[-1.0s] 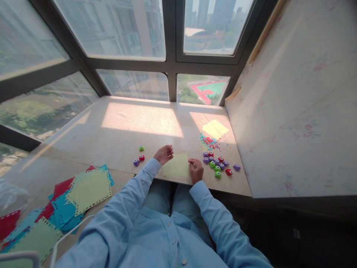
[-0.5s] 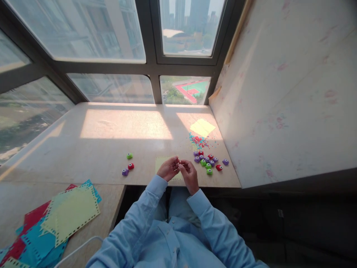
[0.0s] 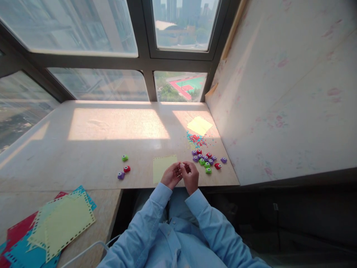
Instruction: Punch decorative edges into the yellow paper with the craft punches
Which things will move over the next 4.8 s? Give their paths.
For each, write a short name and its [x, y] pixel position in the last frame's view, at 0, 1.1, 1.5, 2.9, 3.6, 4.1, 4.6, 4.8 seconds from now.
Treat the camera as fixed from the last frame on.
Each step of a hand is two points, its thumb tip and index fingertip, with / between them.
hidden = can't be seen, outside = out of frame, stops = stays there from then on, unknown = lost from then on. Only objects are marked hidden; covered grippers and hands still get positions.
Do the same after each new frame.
left hand: [179, 163]/[180, 164] [164, 158]/[164, 159] [159, 160]/[159, 160] [164, 164]/[165, 165] stops
right hand: [182, 165]/[182, 164] [201, 139]/[199, 139] [197, 147]/[195, 147] [194, 169]/[192, 164] stops

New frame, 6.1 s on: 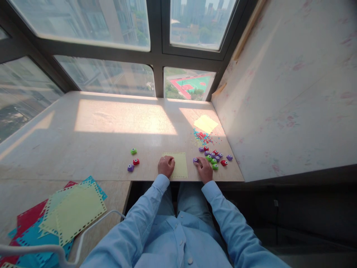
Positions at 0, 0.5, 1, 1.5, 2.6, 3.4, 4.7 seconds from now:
purple craft punch: [196, 161] [191, 156] [190, 155] [188, 153] [187, 154] stops
left hand: [172, 160]/[174, 160] [184, 165]/[174, 153] [184, 165]/[175, 154] [184, 165]/[175, 154] [185, 166]/[175, 154] [180, 165]/[177, 158] [182, 161]/[181, 154]
right hand: [197, 161]/[196, 158] [190, 157]/[189, 153] [190, 155]/[189, 152] [188, 154]/[187, 150] [187, 154]/[185, 151] [188, 157]/[186, 153] [188, 157]/[186, 155]

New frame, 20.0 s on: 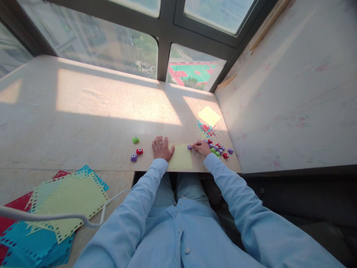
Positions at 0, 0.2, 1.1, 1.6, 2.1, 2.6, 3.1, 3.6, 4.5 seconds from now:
purple craft punch: [190, 147] [191, 146] [199, 143] [194, 158] [169, 158] [159, 152] [159, 153] [160, 152] [162, 151]
left hand: [173, 146]/[167, 138] [172, 146]/[167, 138] [159, 141]/[162, 138] [188, 165]/[186, 156] [172, 159]/[169, 155] [161, 153]/[158, 150] [160, 154]/[157, 150] [161, 153]/[158, 148] [163, 153]/[160, 149]
right hand: [190, 146]/[194, 147] [191, 145]/[195, 147] [199, 144]/[200, 142] [194, 158]/[195, 157] [187, 159]/[187, 154] [195, 153]/[197, 143] [197, 148]/[199, 139] [192, 155]/[193, 148] [179, 152]/[178, 155]

